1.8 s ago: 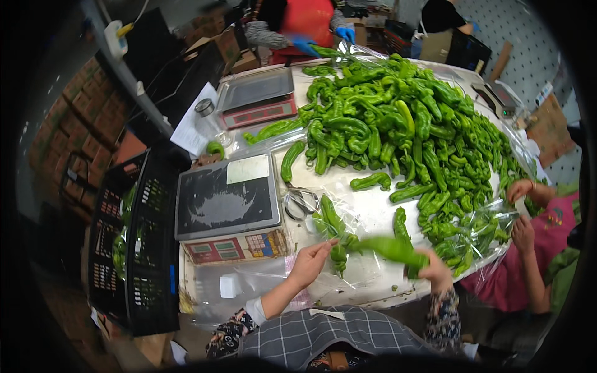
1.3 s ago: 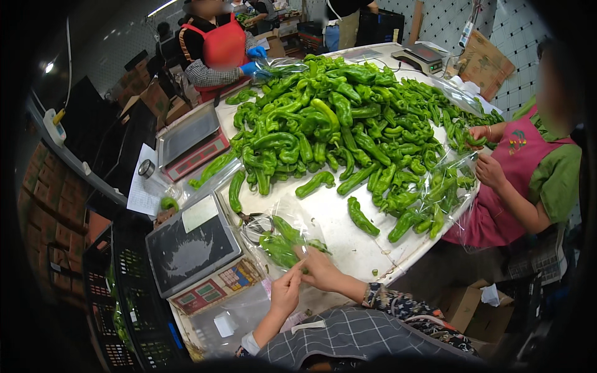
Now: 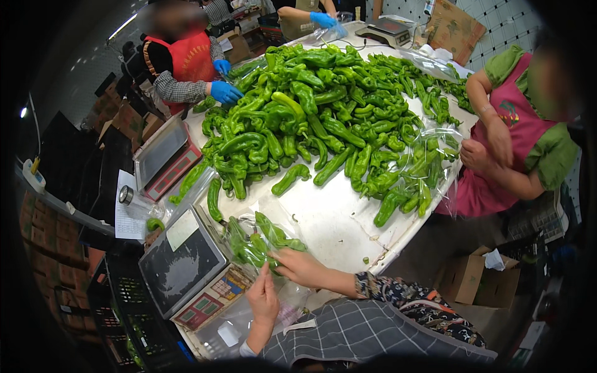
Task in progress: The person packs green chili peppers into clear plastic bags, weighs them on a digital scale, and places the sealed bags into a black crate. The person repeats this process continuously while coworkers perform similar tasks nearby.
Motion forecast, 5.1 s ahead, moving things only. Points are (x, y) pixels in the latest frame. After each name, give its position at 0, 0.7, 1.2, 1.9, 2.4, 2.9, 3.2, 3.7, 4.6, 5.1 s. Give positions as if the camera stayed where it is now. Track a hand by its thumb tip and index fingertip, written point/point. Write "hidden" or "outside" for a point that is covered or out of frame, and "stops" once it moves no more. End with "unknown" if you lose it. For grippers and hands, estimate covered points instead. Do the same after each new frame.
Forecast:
thick dark green pepper: (387, 208) (387, 208) (387, 208) (369, 204) (336, 233) (311, 269) (285, 269) hidden hidden hidden
left hand: (269, 277)/(266, 266) (289, 289)/(289, 277) (290, 283)/(289, 272) (293, 284)/(293, 274) (289, 280)/(290, 271) (290, 270)/(290, 258) (297, 274)/(295, 262) (293, 281)/(293, 268) (281, 271)/(276, 258) (273, 279)/(266, 266)
right hand: (280, 272)/(273, 255) (282, 254)/(277, 236) (377, 258)/(378, 255) (377, 213)/(371, 206) (353, 239)/(344, 219) (326, 278)/(317, 254) (296, 276)/(290, 252) (328, 227)/(321, 218) (306, 291)/(305, 285) (314, 283)/(308, 284)

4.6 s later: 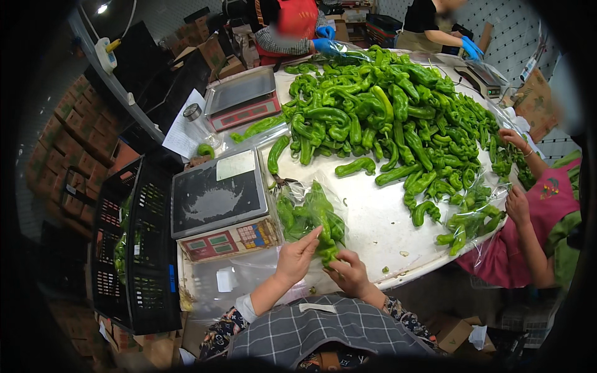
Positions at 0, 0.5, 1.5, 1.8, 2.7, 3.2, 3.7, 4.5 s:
clear plastic bag of green peppers: (310, 218) (307, 218) (307, 224) (309, 220) (312, 228) (274, 260) (208, 171) (217, 184)
small curled green pepper: (425, 211) (425, 211) (414, 211) (328, 261) hidden hidden hidden hidden
green pepper with a bent end: (355, 167) (355, 167) (355, 167) (355, 167) (355, 167) (355, 167) (355, 167) (342, 184)
left hand: (317, 242)/(318, 228) (305, 246)/(306, 231) (318, 259)/(321, 246) (321, 252)/(324, 238) (309, 281)/(313, 260) (216, 217)/(225, 205) (165, 194)/(162, 179) (233, 268)/(230, 256)
right hand: (327, 272)/(331, 265) (339, 267)/(335, 265) (412, 225)/(412, 218) (342, 275)/(338, 269) (353, 243)/(363, 224) (352, 201)/(351, 210) (269, 149)/(268, 153) (359, 191)/(362, 183)

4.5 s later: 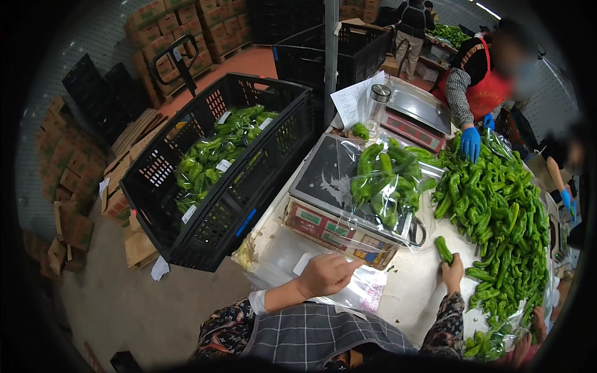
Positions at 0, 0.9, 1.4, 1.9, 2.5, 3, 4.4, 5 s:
clear plastic bag of green peppers: (386, 185) (386, 185) (386, 174) (386, 184) (380, 174) (378, 181) stops
left hand: (348, 270)/(361, 261) (363, 258)/(369, 240) (349, 206)/(356, 193) (342, 211)/(347, 200) (343, 86)/(356, 84) (327, 207)/(329, 184) (315, 221)/(320, 195) (331, 214)/(337, 208)
right hand: (446, 263)/(452, 259) (435, 269)/(445, 255) (368, 202)/(372, 181) (424, 220)/(424, 227) (467, 142)/(461, 153) (422, 225)/(425, 223) (481, 241)/(480, 244) (414, 243)/(412, 237)

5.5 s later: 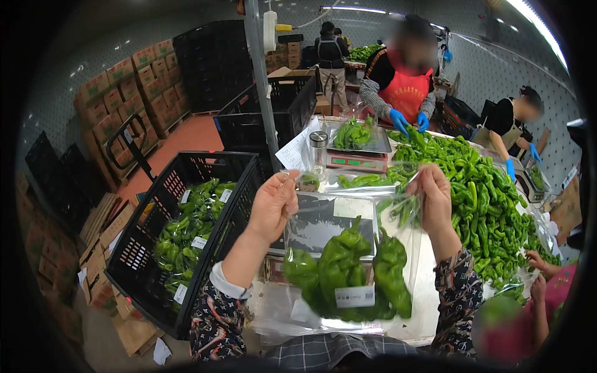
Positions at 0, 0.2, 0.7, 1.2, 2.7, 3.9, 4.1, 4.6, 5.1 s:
clear plastic bag of green peppers: (347, 266) (355, 211) (339, 232) (347, 231) (150, 267) (164, 278) stops
empty clear plastic bag: hidden hidden hidden hidden hidden (333, 314) (333, 314) (347, 315) (402, 309)
left hand: (287, 176)/(296, 177) (281, 164)/(289, 166) (294, 225)/(296, 233) (315, 230)/(301, 216) (128, 255)/(119, 260) (307, 307)/(313, 288) (344, 317)/(342, 301) (333, 300)/(331, 300) (397, 299)/(401, 295)
right hand: (425, 167)/(416, 176) (423, 163)/(414, 177) (380, 233)/(379, 242) (378, 231)/(381, 220) (316, 246)/(309, 254) (453, 359)/(457, 353) (452, 367)/(458, 362) (456, 319)/(457, 314) (426, 296)/(414, 291)

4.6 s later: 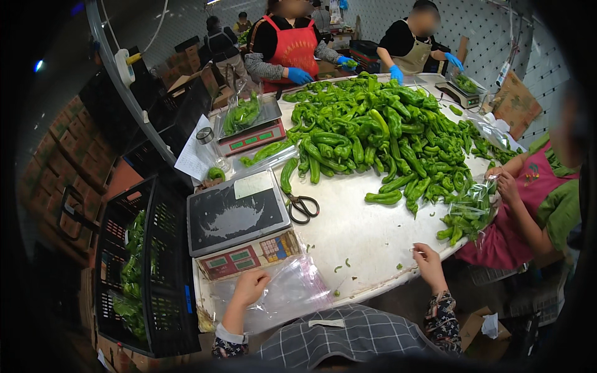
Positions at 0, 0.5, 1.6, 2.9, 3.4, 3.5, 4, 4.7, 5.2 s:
empty clear plastic bag: (289, 287) (315, 270) (341, 225) (332, 232) stops
clear plastic bag of green peppers: (469, 213) (469, 213) (469, 213) (469, 213) (380, 234) (391, 226) (266, 171) (248, 188) (248, 188)
left hand: (268, 279)/(267, 278) (306, 261)/(306, 256) (353, 257)/(360, 251) (334, 266)/(338, 263) (339, 283)/(340, 264) (334, 280)/(334, 261) (275, 284)/(269, 270) (289, 272)/(292, 258) (262, 224)/(240, 199)
right hand: (415, 253)/(415, 247) (340, 249)/(326, 246) (366, 227)/(361, 214) (422, 287)/(421, 279) (414, 205)/(411, 208) (412, 185)/(408, 190) (279, 127)/(277, 125) (293, 187)/(291, 154) (303, 191)/(299, 178)

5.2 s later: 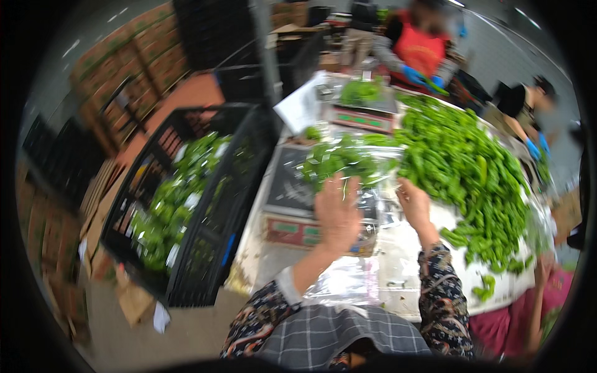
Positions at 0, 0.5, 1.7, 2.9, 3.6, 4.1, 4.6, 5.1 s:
clear plastic bag of green peppers: (340, 165) (327, 177) (324, 176) (325, 180) (323, 178) (326, 180) stops
straight green pepper: (465, 233) (465, 233) (454, 224) (450, 243) stops
curved light green pepper: (485, 287) (485, 287) (485, 287) (416, 189) (438, 207) (448, 216) stops
large tapered green pepper: hidden hidden hidden hidden (409, 167) (403, 167) (422, 165) hidden
left hand: (354, 212)/(351, 179) (319, 224)/(326, 208) (322, 220)/(324, 216) (330, 224)/(332, 218) (319, 230)/(322, 223) (331, 228)/(334, 223) stops
right hand: (396, 195)/(397, 181) (436, 226)/(437, 217) (448, 235)/(446, 239) (413, 205)/(420, 189) (413, 172)/(419, 161) (429, 177)/(431, 168) (415, 192)/(415, 180) (413, 196)/(411, 178)

